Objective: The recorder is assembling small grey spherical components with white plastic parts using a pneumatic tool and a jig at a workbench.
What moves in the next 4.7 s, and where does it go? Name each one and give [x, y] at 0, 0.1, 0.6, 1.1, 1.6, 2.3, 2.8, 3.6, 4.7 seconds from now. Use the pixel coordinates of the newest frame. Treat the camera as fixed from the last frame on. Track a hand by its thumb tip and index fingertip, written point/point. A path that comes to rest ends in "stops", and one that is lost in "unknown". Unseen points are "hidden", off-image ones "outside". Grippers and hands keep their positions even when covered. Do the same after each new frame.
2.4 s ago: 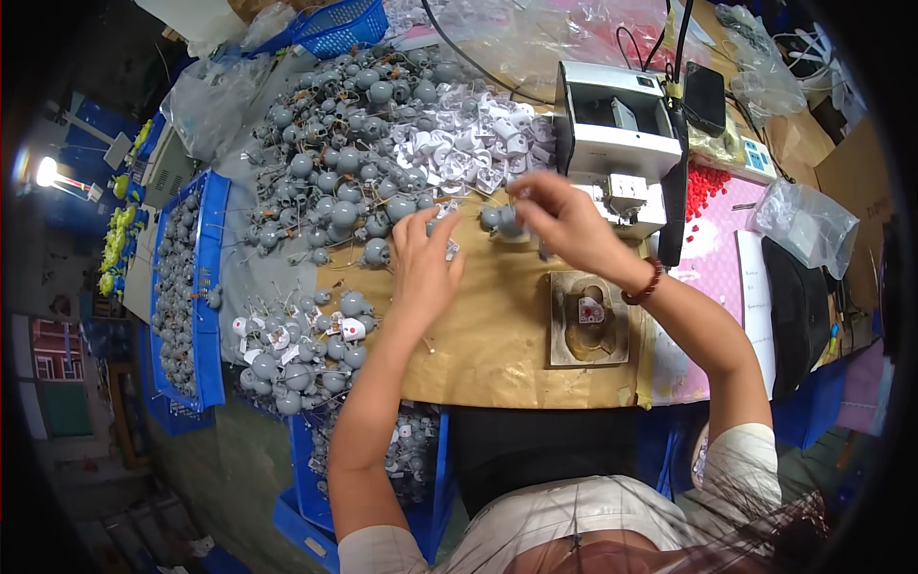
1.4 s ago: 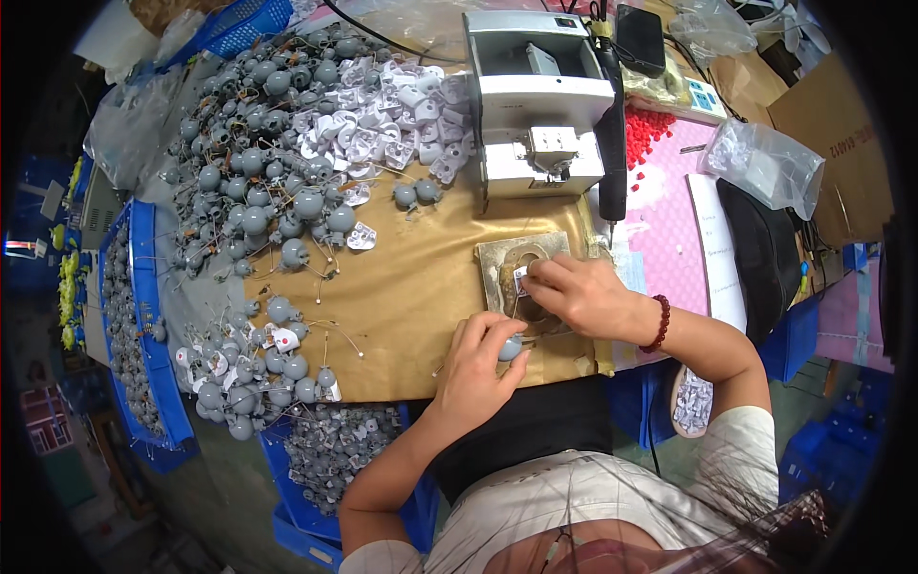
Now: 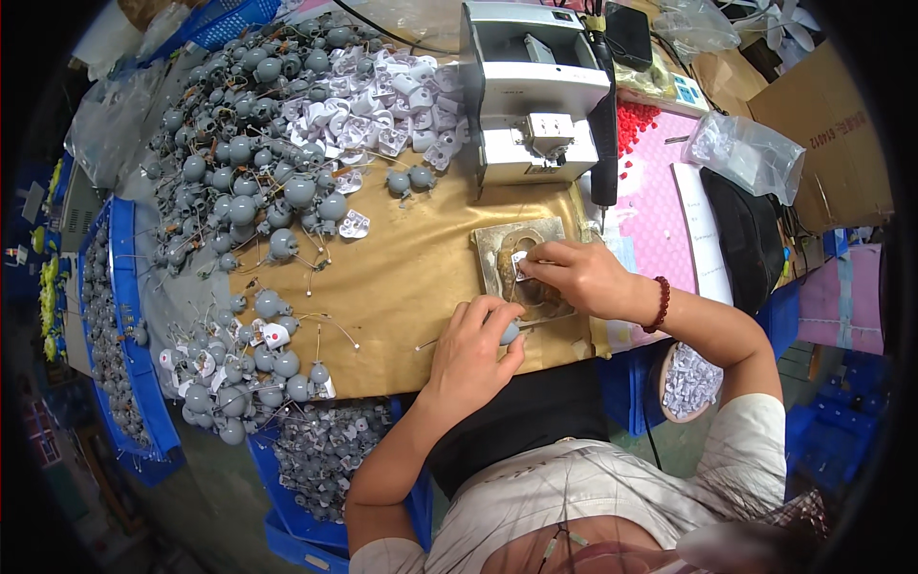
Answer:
black powered screwdriver: [605, 136] [605, 136] [605, 136] [605, 136] [605, 136] [605, 136] [605, 136] [605, 136] [659, 112]
grey ball component with strings: [508, 331] [507, 331] [475, 271] [476, 286] [477, 288] [483, 287] [460, 276] [544, 268] [525, 251]
left hand: [516, 341]/[516, 313] [516, 342]/[516, 313] [493, 276]/[491, 256] [487, 282]/[485, 268] [489, 285]/[488, 270] [494, 300]/[505, 268] [510, 305]/[520, 273] [507, 305]/[519, 275] [520, 281]/[521, 253]
right hand: [552, 288]/[528, 267] [550, 282]/[529, 261] [557, 290]/[532, 277] [556, 295]/[546, 279] [554, 292]/[532, 268] [555, 303]/[542, 286] [587, 276]/[575, 246] [552, 282]/[536, 247] [620, 121]/[650, 88]

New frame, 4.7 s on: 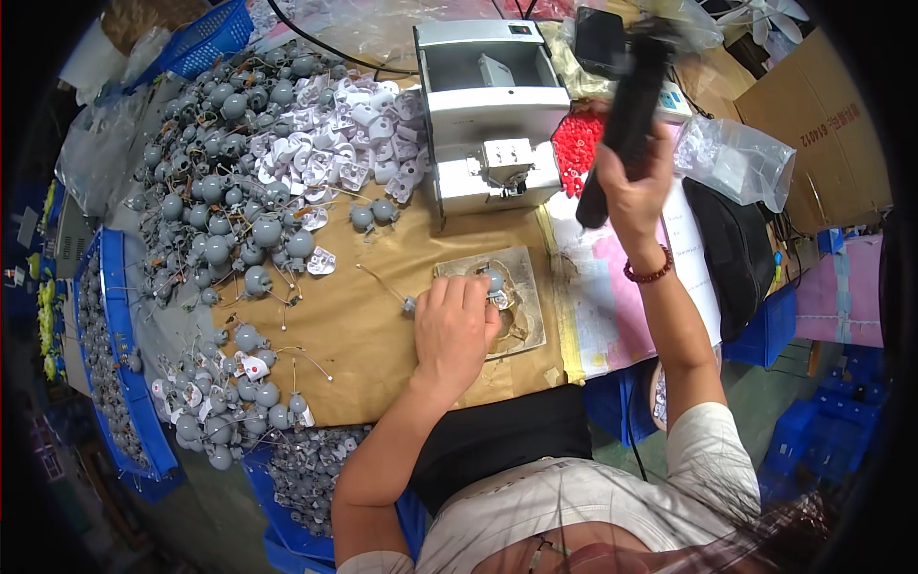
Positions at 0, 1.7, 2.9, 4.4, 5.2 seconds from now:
black powered screwdriver: [625, 126] [588, 249] [572, 142] stops
white plastic shell: [498, 298] hidden [484, 307] [256, 367] [256, 367]
white plastic shell: [321, 261] [321, 261] [321, 261] hidden [480, 311]
left hand: [488, 310]/[486, 283] [489, 307]/[482, 288] [488, 314]/[481, 290] [328, 277]/[331, 255] [471, 323]/[464, 301]
right hand: [584, 139]/[617, 100] [491, 303]/[495, 264] [481, 252]/[476, 250] [610, 186]/[604, 174] [573, 247]/[573, 236]

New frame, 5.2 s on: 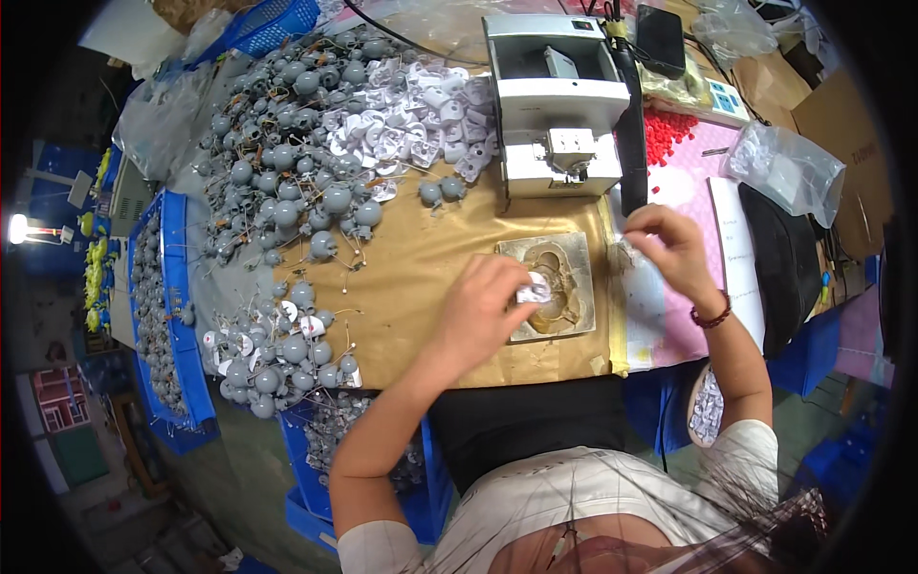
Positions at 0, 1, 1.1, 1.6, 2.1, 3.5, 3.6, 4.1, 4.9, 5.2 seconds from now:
black powered screwdriver: [631, 141] [631, 141] [631, 141] [631, 141] [631, 141] [631, 141] [631, 141] [631, 141] [631, 140] [733, 117]
white plastic shell: [534, 288] [547, 286] [547, 286] [547, 286] [547, 286] [547, 280] [549, 279] [541, 279] [553, 281] [551, 282]
grey ball component with strings: [337, 199] [314, 147] [291, 127] [322, 159] [481, 321] [491, 297] [491, 294] [549, 265] stops
left hand: [524, 304]/[519, 282] [329, 166]/[305, 148] [300, 138]/[276, 115] [327, 185]/[320, 126] [473, 359]/[467, 283] [530, 321]/[545, 284] [532, 320]/[545, 284] [533, 316]/[541, 290] [543, 291]/[543, 264] [542, 294]/[542, 268]
right hand: [626, 241]/[627, 230] [582, 255]/[576, 239] [587, 246]/[580, 229] [574, 259]/[569, 236] [548, 310]/[518, 273] [600, 274]/[586, 251] [587, 266]/[577, 240] [551, 278]/[562, 259] [615, 145]/[628, 117] [647, 118]/[683, 63]

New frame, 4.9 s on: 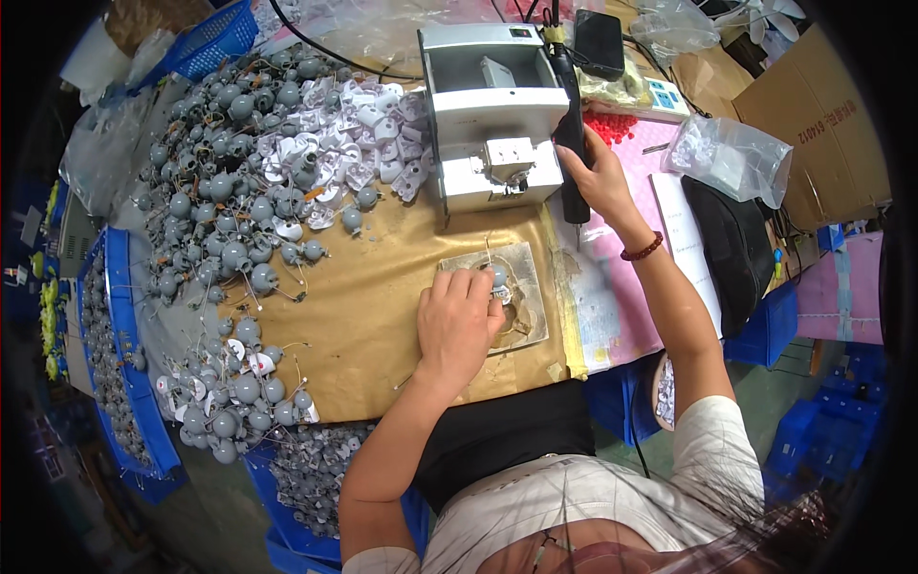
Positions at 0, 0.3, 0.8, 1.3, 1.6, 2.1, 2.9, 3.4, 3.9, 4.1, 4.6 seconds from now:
black powered screwdriver: [571, 143] [680, 113] [527, 83] [569, 183] [589, 222] [585, 253] [596, 222] [608, 240] [621, 291] [618, 295] [610, 251]
right hand: [555, 151]/[567, 121] [591, 121]/[628, 63] [477, 118]/[496, 83] [487, 258]/[499, 187] [494, 277]/[506, 196] [494, 302]/[501, 257] [607, 280]/[548, 178] [655, 297]/[582, 162] [547, 353]/[552, 267] [528, 346]/[539, 277] [540, 315]/[537, 243]

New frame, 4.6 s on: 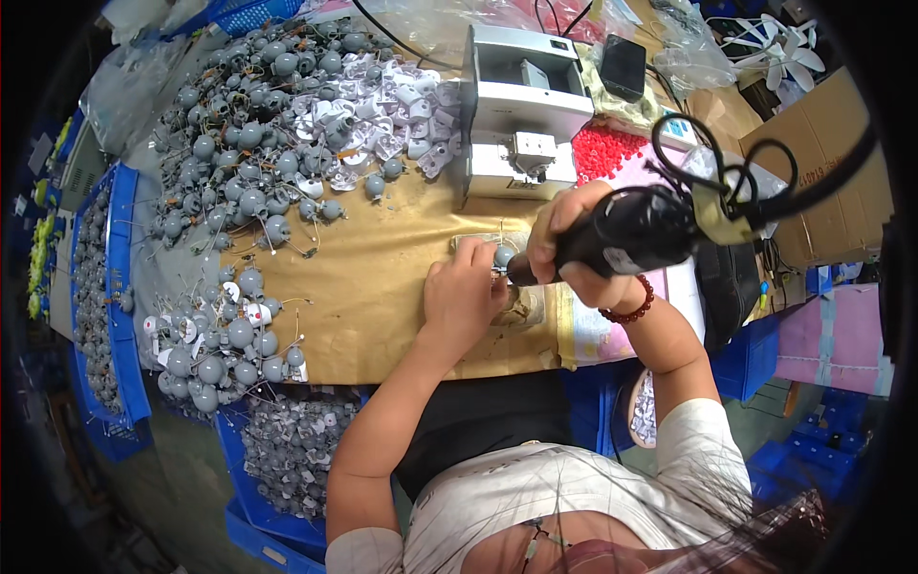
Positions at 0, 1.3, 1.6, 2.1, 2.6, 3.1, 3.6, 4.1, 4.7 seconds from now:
black powered screwdriver: [617, 237] [588, 154] stops
white plastic shell: [501, 273] [361, 306] hidden hidden hidden hidden hidden hidden hidden
grey ball component with strings: [503, 257] [359, 287] hidden hidden hidden hidden hidden hidden hidden
white plastic shell: hidden hidden hidden hidden [421, 273] [494, 273] [495, 273] [504, 268] [504, 268]
grey ball component with strings: hidden hidden hidden hidden hidden [318, 160] [317, 160] [403, 216] [473, 361]
left hand: [495, 284]/[492, 259] [360, 317]/[344, 290] [281, 285]/[272, 261] [428, 180]/[430, 159] [430, 304]/[437, 279] [486, 276]/[474, 242] [312, 183]/[324, 165] [346, 172]/[377, 138] [496, 292]/[487, 302]
right hand: [557, 274]/[559, 215] [590, 212]/[583, 198] [613, 206]/[607, 188] [603, 209]/[599, 195] [579, 243]/[572, 234] [510, 290]/[513, 279] [505, 290]/[501, 274] [522, 261]/[518, 234] [516, 306]/[499, 278]

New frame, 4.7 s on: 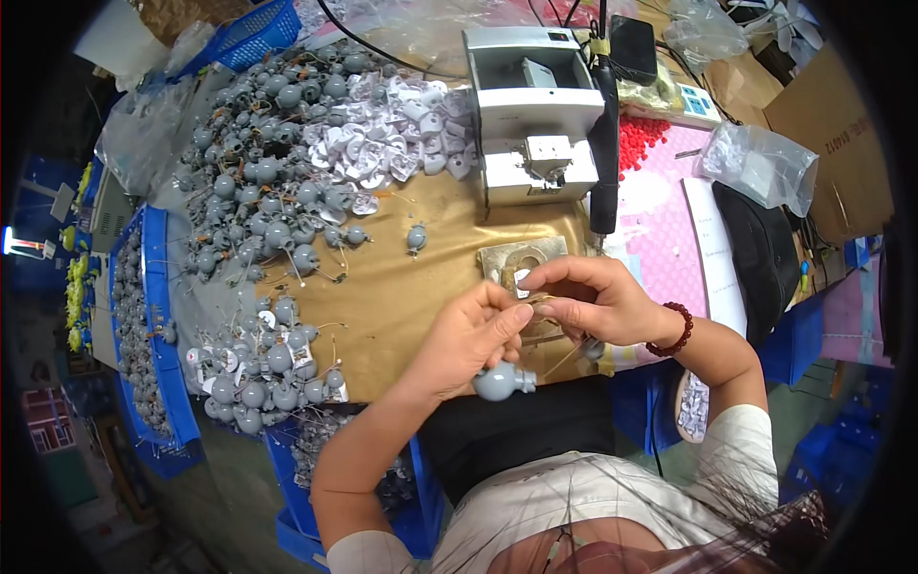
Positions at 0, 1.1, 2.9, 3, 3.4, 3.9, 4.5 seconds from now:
black powered screwdriver: [605, 155] [605, 155] [605, 155] [605, 155] [605, 155] [605, 155] [724, 116]
grey ball component with strings: [498, 380] [504, 347] [537, 270] [534, 270] stops
left hand: [521, 308]/[514, 316] [521, 353]/[512, 326] [517, 318]/[525, 293] [516, 317]/[525, 294] [513, 316]/[520, 297] [521, 296]/[523, 268] [523, 295]/[524, 270]
right hand: [541, 320]/[522, 293] [548, 306]/[532, 289] [537, 285]/[539, 264] [530, 289]/[538, 266] [529, 292]/[548, 263] [559, 236]/[573, 189] [658, 113]/[689, 43]

